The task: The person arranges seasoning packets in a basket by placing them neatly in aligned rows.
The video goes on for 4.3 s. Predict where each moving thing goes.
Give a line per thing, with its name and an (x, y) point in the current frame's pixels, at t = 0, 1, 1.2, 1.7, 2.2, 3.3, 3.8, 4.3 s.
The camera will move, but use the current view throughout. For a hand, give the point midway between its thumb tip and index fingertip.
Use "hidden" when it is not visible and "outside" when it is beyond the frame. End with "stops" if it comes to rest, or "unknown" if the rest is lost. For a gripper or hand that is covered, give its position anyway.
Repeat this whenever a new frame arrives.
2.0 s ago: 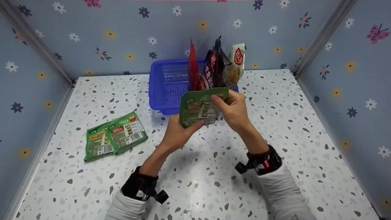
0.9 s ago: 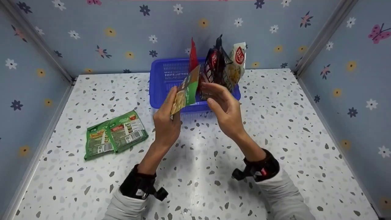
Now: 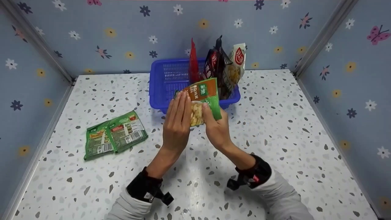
green and brown seasoning packet: (199, 103) (204, 96) (213, 89) (224, 83) (220, 84) (186, 79) (182, 84) (183, 85)
left hand: (183, 101) (187, 102) (185, 103) (169, 101) stops
right hand: (197, 102) (206, 97) (214, 89) (226, 81) (222, 83) (182, 74) (177, 81) (182, 87)

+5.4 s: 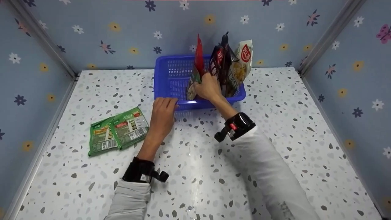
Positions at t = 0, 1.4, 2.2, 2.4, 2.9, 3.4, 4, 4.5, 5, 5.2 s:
green and orange seasoning packet: (130, 128) (130, 128) (130, 128) (130, 128) (130, 128) (132, 128) (133, 126) (133, 125) (137, 121) (135, 119)
left hand: (173, 99) (174, 99) (175, 99) (172, 101) (136, 110) (114, 126) (120, 124) (119, 119) (124, 114) (123, 112)
right hand: (194, 83) (202, 98) stops

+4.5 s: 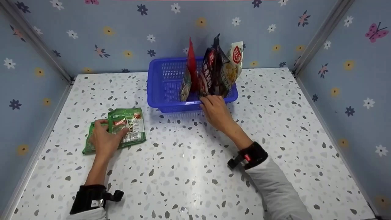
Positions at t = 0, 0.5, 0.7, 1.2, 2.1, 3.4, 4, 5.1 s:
green and orange seasoning packet: (127, 127) (131, 124) (129, 122) (131, 109) (194, 102) (206, 105) (207, 105) (184, 90)
left hand: (113, 122) (118, 116) (116, 114) (119, 102) (179, 93) (202, 110) (204, 112) (178, 88)
right hand: (196, 99) (196, 99) (196, 99) (196, 99) (205, 90) (214, 92) (214, 90) (208, 85)

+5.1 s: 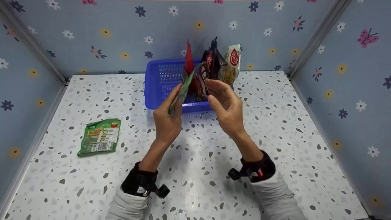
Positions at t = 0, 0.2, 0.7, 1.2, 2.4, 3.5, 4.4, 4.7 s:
green and orange seasoning packet: (183, 92) (188, 88) (197, 96) (198, 97) (222, 82) (214, 85) (178, 78) (174, 81)
left hand: (177, 90) (174, 91) (180, 96) (184, 98) (164, 100) (162, 103) stops
right hand: (206, 87) (200, 92) (198, 96) (203, 98) (226, 84) (216, 85) (176, 75) (169, 79)

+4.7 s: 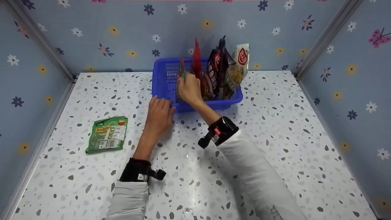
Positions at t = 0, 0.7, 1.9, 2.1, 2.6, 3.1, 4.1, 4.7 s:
green and orange seasoning packet: (181, 79) (177, 82) (187, 88) (187, 88) (196, 86) stops
left hand: (169, 102) (169, 103) (170, 101) (169, 102) (169, 102) (170, 101) (169, 101) (130, 109)
right hand: (177, 78) (174, 84) (188, 89) (189, 90) (196, 88) (200, 100) stops

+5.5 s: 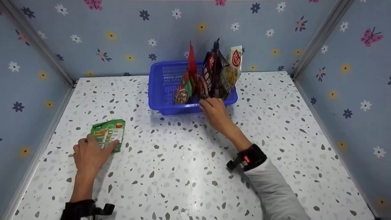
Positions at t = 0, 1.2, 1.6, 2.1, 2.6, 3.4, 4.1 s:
green seasoning packet: (106, 136) (103, 130) (117, 115) (166, 101) (194, 100) (201, 104) (204, 104)
left hand: (100, 136) (93, 126) (106, 111) (153, 97) (181, 96) (194, 106) (200, 112)
right hand: (195, 101) (195, 101) (195, 101) (196, 100) (208, 88) (207, 93) (209, 93)

